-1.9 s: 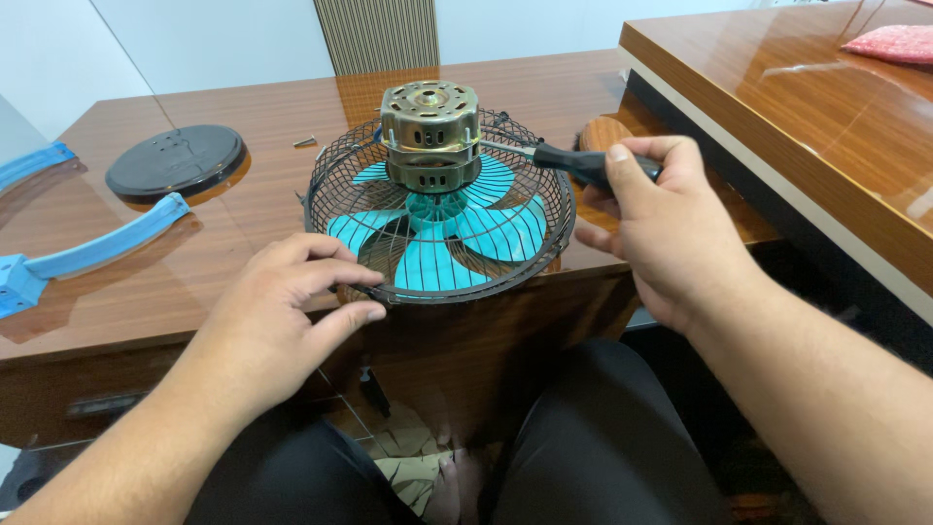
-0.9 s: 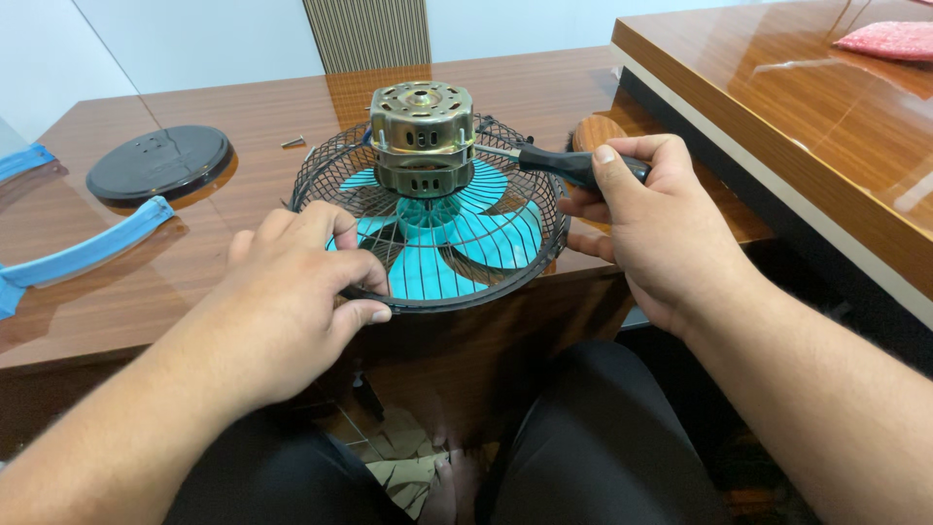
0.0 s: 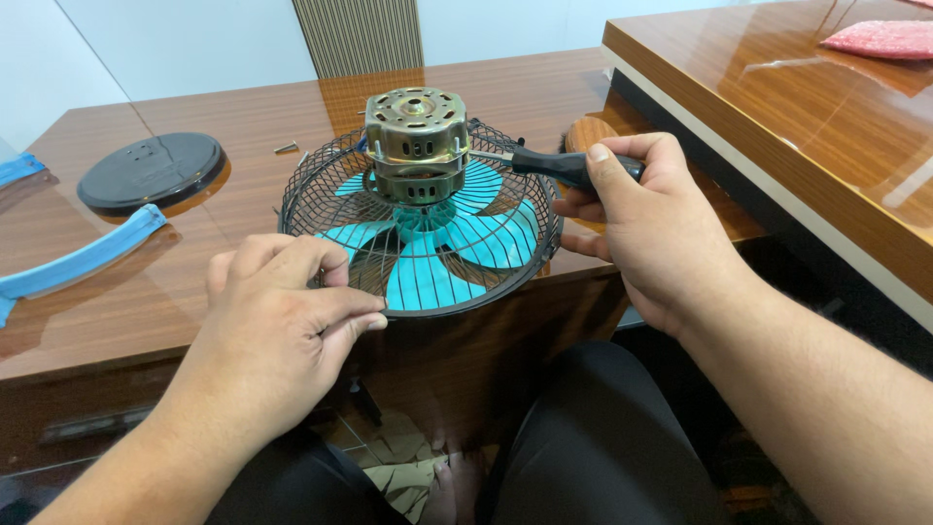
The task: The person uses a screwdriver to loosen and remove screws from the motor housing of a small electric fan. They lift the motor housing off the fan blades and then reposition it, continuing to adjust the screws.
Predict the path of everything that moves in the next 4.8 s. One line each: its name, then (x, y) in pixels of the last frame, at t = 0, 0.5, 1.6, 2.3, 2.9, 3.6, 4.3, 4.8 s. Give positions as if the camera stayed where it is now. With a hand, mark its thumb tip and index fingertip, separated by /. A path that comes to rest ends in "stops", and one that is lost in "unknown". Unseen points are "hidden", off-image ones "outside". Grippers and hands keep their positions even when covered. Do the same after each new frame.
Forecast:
black-handled screwdriver: (539, 163) (580, 139) (622, 97) (592, 122) (598, 117) (593, 101) (574, 117) (576, 116)
caged fan with turquoise blades and metal motor: (420, 206) (422, 206) (433, 200) (442, 190) (449, 183) (453, 186) (447, 182) (446, 178)
left hand: (375, 333)/(373, 315) (373, 335)/(374, 305) (414, 273)/(404, 232) (434, 244)/(400, 188) (459, 239)/(422, 191) (478, 181)/(477, 125) (484, 200)/(479, 192) (485, 194)/(481, 184)
right hand: (596, 151)/(596, 153) (651, 107)/(655, 116) (703, 38)/(778, 4) (652, 74)/(708, 17) (637, 69)/(685, 32) (657, 34)/(654, 39) (634, 24)/(643, 53) (634, 14)/(645, 24)

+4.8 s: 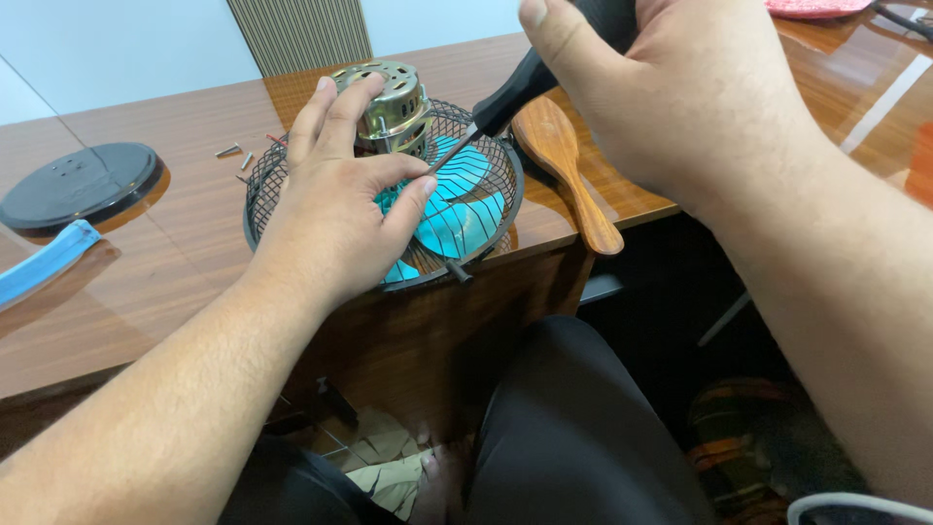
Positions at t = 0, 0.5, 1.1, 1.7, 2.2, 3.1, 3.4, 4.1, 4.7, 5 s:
right hand: outside/(555, 9) outside/(557, 17) (558, 44)/(568, 80) (542, 44)/(546, 85) (546, 45)/(534, 85) (543, 51)/(528, 32) (550, 3)/(556, 60) (549, 37)/(561, 71) (539, 51)/(529, 59) (526, 0)/(535, 46)

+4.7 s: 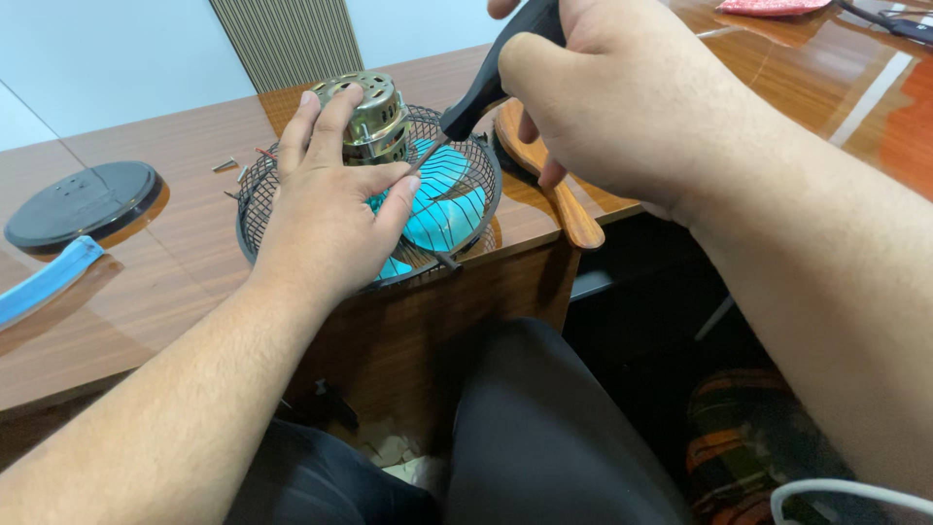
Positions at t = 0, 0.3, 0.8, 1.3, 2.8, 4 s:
right hand: (512, 54)/(504, 62) (496, 6)/(508, 50) (505, 25)/(506, 18) (494, 9)/(517, 47) (520, 37)/(536, 94) (522, 71)/(536, 90)

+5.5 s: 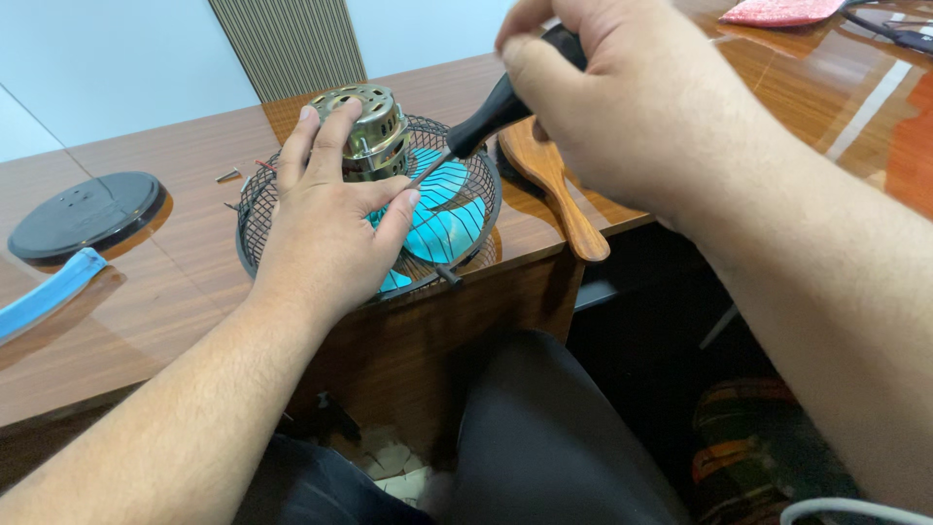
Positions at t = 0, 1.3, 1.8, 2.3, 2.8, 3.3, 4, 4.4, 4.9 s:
right hand: (509, 46)/(506, 42) (511, 41)/(520, 73) (498, 38)/(510, 53) (527, 63)/(526, 70) (516, 75)/(514, 53) (531, 87)/(520, 42) (530, 59)/(523, 67) (526, 89)/(527, 66) (525, 74)/(525, 73)

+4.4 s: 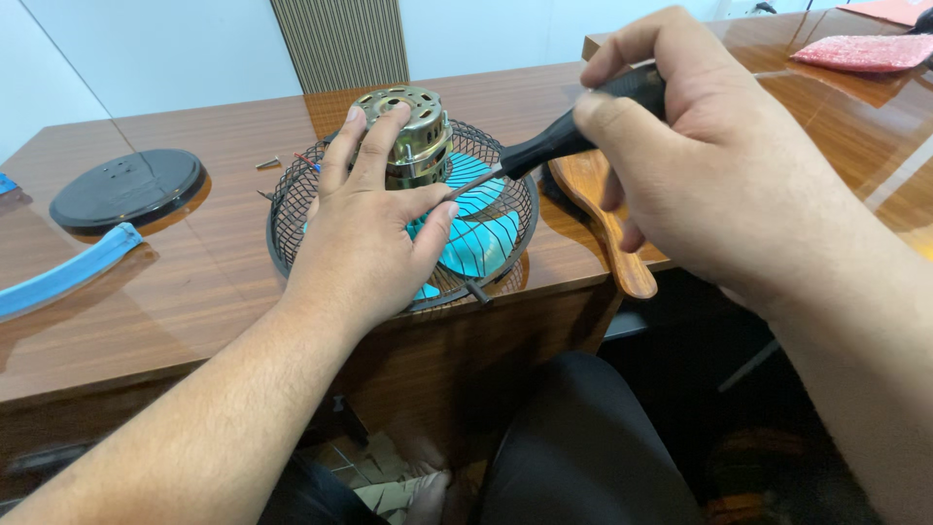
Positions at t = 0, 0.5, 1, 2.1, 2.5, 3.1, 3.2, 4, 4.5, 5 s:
right hand: (592, 111)/(594, 87) (594, 95)/(591, 93) (603, 97)/(598, 102) (588, 110)/(587, 83) (596, 111)/(584, 118) (603, 134)/(593, 70) (594, 131)/(589, 81) (604, 137)/(590, 79) (602, 132)/(583, 68) (597, 136)/(577, 79)

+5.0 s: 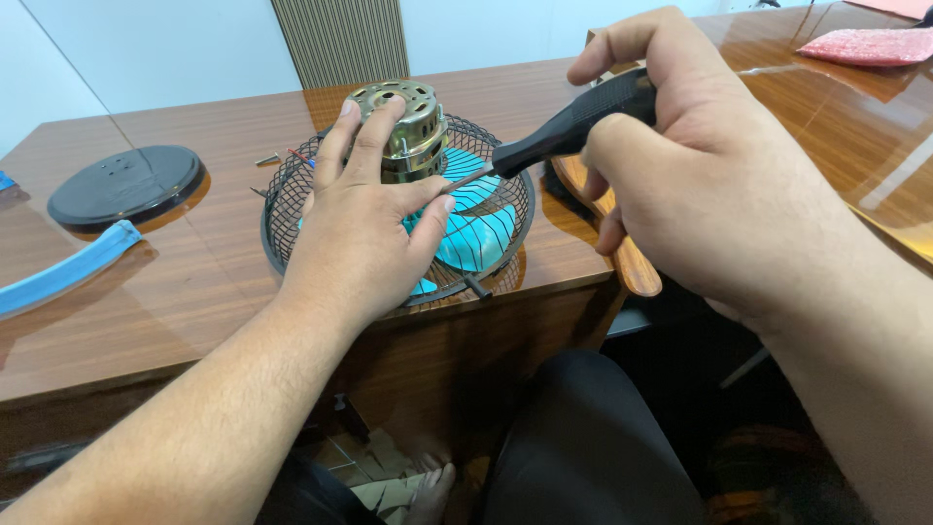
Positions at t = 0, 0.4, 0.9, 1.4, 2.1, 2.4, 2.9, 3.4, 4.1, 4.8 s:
right hand: (596, 132)/(576, 75) (591, 135)/(577, 73) (599, 136)/(585, 75) (601, 137)/(586, 80) (584, 114)/(586, 111) (589, 145)/(579, 88) (589, 134)/(581, 83) (593, 143)/(579, 84) (568, 131)/(577, 115) (576, 113)/(574, 116)

